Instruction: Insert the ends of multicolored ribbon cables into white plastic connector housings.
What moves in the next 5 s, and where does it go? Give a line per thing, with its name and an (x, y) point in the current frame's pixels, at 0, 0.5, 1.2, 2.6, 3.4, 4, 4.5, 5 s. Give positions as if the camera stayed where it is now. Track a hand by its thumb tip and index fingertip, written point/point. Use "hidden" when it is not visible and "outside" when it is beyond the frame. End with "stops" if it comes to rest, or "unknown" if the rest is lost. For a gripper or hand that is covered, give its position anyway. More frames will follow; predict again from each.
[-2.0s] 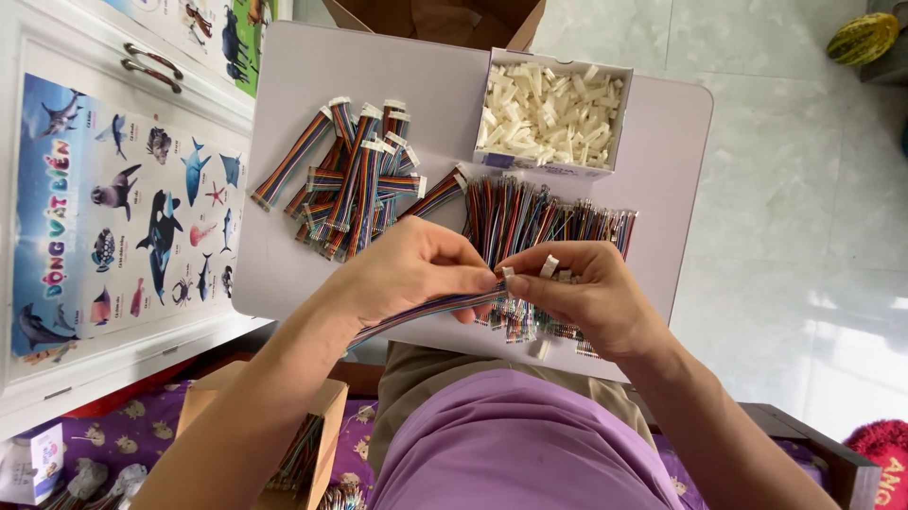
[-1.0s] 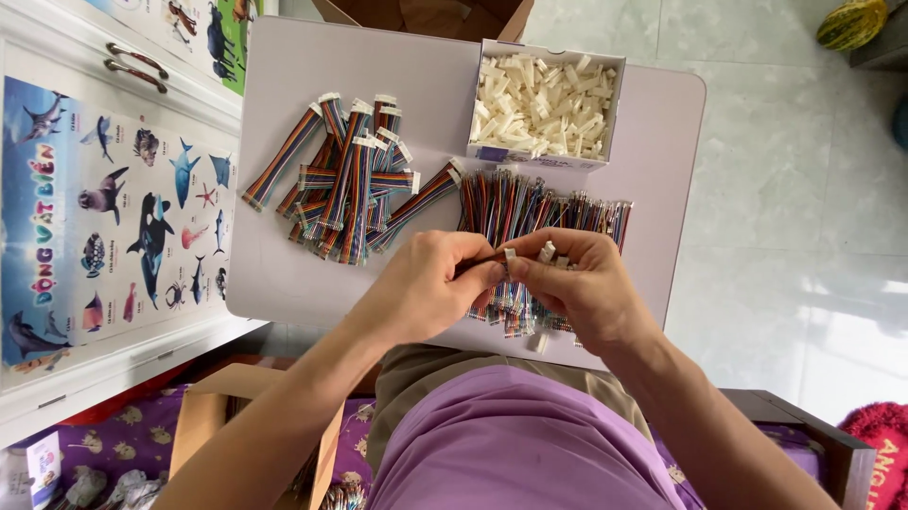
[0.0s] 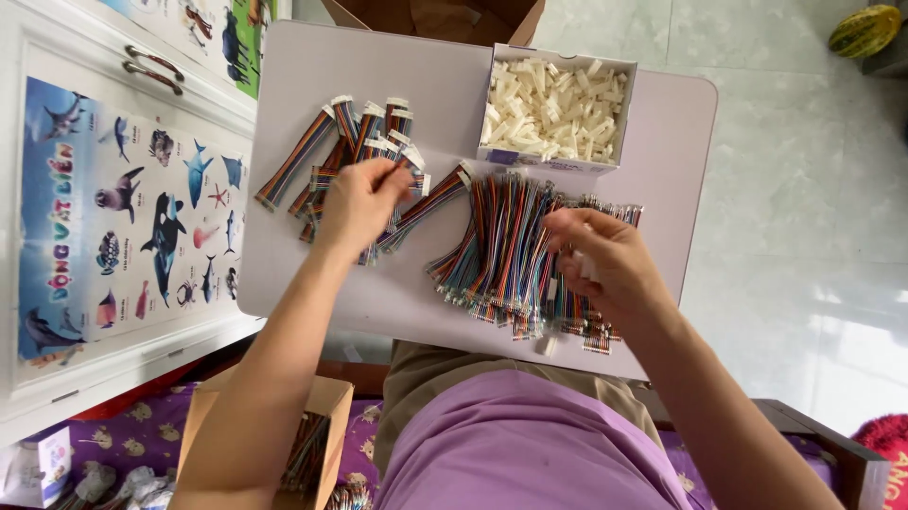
multicolored ribbon cable: hidden (529, 239) (515, 209) (507, 318) (481, 333) (454, 326) stops
handful of white connector housings: (585, 264) (579, 274) (572, 289) hidden (576, 299) (599, 313) stops
left hand: (410, 174)/(407, 184) (513, 301)/(511, 284) (539, 287)/(556, 282) (545, 262)/(562, 274) (529, 302)/(541, 307) (520, 311)/(515, 324) stops
right hand: (559, 219)/(553, 224) (537, 267)/(547, 305) (544, 289)/(540, 312) (552, 229)/(534, 244) (552, 269)/(537, 261) (558, 291)/(541, 285) stops

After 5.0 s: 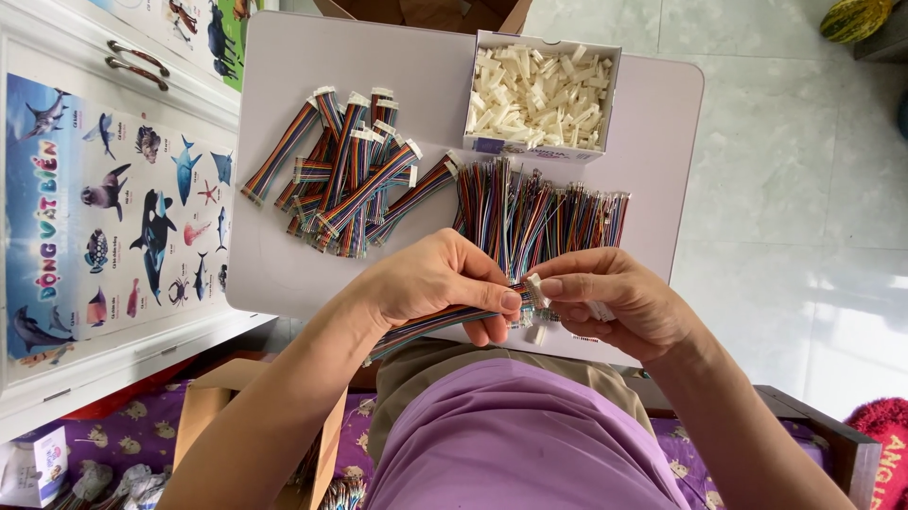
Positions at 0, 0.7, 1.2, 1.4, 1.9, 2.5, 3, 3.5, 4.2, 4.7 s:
multicolored ribbon cable: (444, 319) (441, 317) (441, 314) (447, 312) (465, 312) (506, 283) (491, 270) (395, 180) (368, 201) (368, 201)
white plastic connector housing: (535, 288) (535, 281) (524, 283) (533, 283) (520, 287) (522, 273) (526, 262) (415, 172) stops
handful of white connector housings: (599, 309) (599, 291) (584, 281) (589, 282) (579, 290) (578, 279) (582, 270) hidden hidden hidden
left hand: (515, 300)/(510, 316) (520, 299)/(512, 311) (517, 297)/(513, 307) (511, 291)/(511, 308) (508, 296)/(504, 311) (509, 293)/(509, 310) (514, 283)/(502, 295) (422, 188)/(408, 175) (511, 278)/(527, 278) (493, 234)/(510, 231)
right hand: (554, 284)/(536, 277) (549, 280)/(536, 273) (533, 289)/(526, 286) (538, 285)/(529, 281) (528, 292)/(522, 287) (528, 278)/(522, 275) (536, 266)/(527, 263) (543, 259)/(539, 270) (519, 291)/(514, 309) (512, 299)/(513, 317)

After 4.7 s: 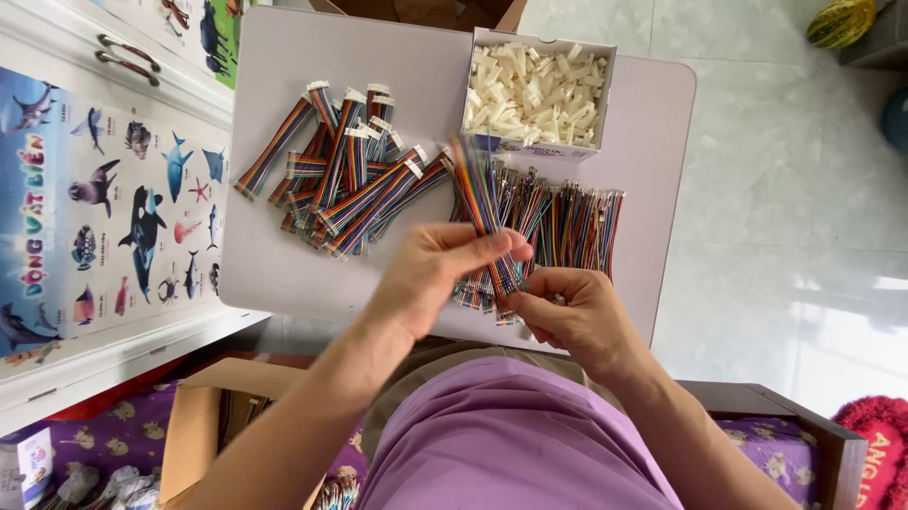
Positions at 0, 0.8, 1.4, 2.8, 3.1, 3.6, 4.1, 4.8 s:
multicolored ribbon cable: (484, 220) (507, 320) (504, 318) (481, 324) (470, 313) (473, 327) (452, 329) (448, 325)
handful of white connector housings: hidden (595, 281) (584, 280) (559, 299) (576, 286) (576, 285) (603, 317) (604, 317)
left hand: (497, 232)/(513, 230) (547, 275)/(559, 275) (535, 258)/(552, 267) (521, 293)/(533, 298) (509, 282)/(519, 288) (518, 299)/(528, 310) (513, 305)/(515, 321) (516, 302)/(511, 318)
right hand: (514, 298)/(515, 316) (559, 225)/(539, 253) (557, 220)/(538, 238) (537, 265)/(526, 257) (546, 287)/(534, 272) (544, 285)/(520, 275) (557, 288)/(537, 279) (558, 284)/(536, 274)

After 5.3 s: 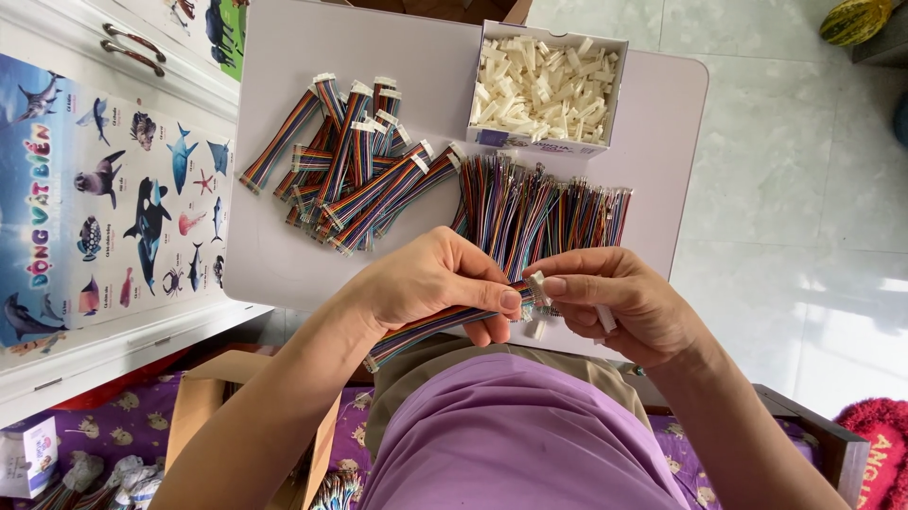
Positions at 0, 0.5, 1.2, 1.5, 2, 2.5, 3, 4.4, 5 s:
multicolored ribbon cable: (444, 320) (444, 321) (444, 322) (445, 320) (446, 315) (449, 322) (445, 326) (497, 273) (487, 266)
white plastic connector housing: (539, 286) (537, 285) (539, 284) (537, 282) (538, 286) (537, 279) (528, 273) (528, 268) (518, 253)
handful of white connector housings: (604, 316) (605, 316) (602, 281) (602, 292) (604, 292) (598, 283) (584, 283) (582, 278) (576, 271)
left hand: (514, 298)/(512, 314) (515, 302)/(513, 317) (518, 304)/(516, 316) (518, 300)/(515, 309) (518, 299)/(515, 308) (522, 300)/(516, 310) (516, 291)/(516, 303) (516, 285)/(507, 302) (509, 267)/(495, 274)
right hand: (558, 283)/(538, 270) (556, 282)/(537, 270) (550, 290)/(538, 276) (553, 283)/(540, 272) (554, 284)/(540, 273) (542, 281)/(537, 273) (538, 278)/(532, 274) (532, 277)/(524, 267) (530, 257)/(520, 254)

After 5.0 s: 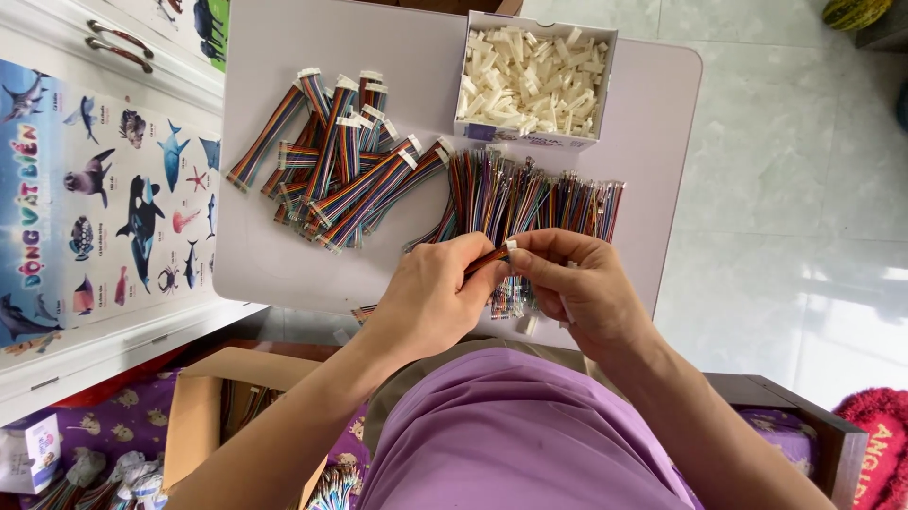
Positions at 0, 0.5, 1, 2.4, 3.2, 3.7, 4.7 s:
multicolored ribbon cable: (480, 262) (333, 177) stops
multicolored ribbon cable: hidden hidden (498, 219) (630, 272) (483, 223) (499, 308) (489, 320)
white plastic connector housing: (511, 248) (388, 151) stops
handful of white connector housings: (570, 265) (590, 258) hidden hidden hidden (592, 273) hidden
left hand: (503, 262)/(489, 270) (476, 259)/(456, 214) (501, 284)/(493, 275) (478, 259)/(523, 273) (493, 216)/(502, 222) (534, 268)/(550, 265) (533, 280)/(546, 276)
right hand: (524, 252)/(514, 249) (595, 212)/(578, 210) (510, 260)/(512, 287) (552, 349)/(538, 351) (521, 306)/(524, 323) (578, 210)/(534, 238) (544, 230)/(519, 252)

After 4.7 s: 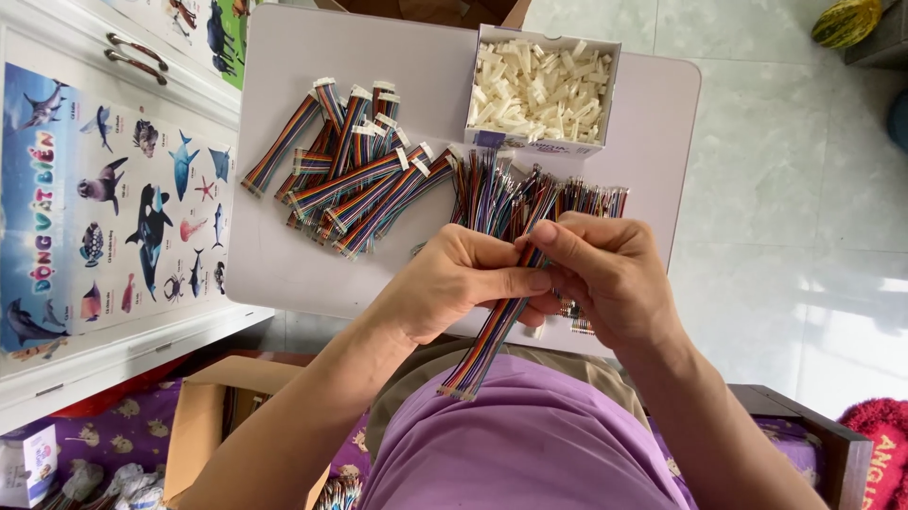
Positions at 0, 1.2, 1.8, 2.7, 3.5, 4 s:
multicolored ribbon cable: (497, 319) (480, 311) (467, 316) (450, 322) (444, 318) (480, 306)
handful of white connector housings: hidden hidden hidden (585, 313) (582, 278) (578, 277)
left hand: (540, 280)/(552, 277) (523, 251)/(539, 261) (514, 282)/(527, 290) (515, 299)/(517, 316) (518, 300)/(514, 308) (515, 288)/(515, 308)
right hand: (551, 231)/(526, 253) (565, 222)/(525, 229) (551, 270)/(539, 274) (555, 289)/(531, 277) (542, 286)/(531, 275) (536, 282)/(529, 276)

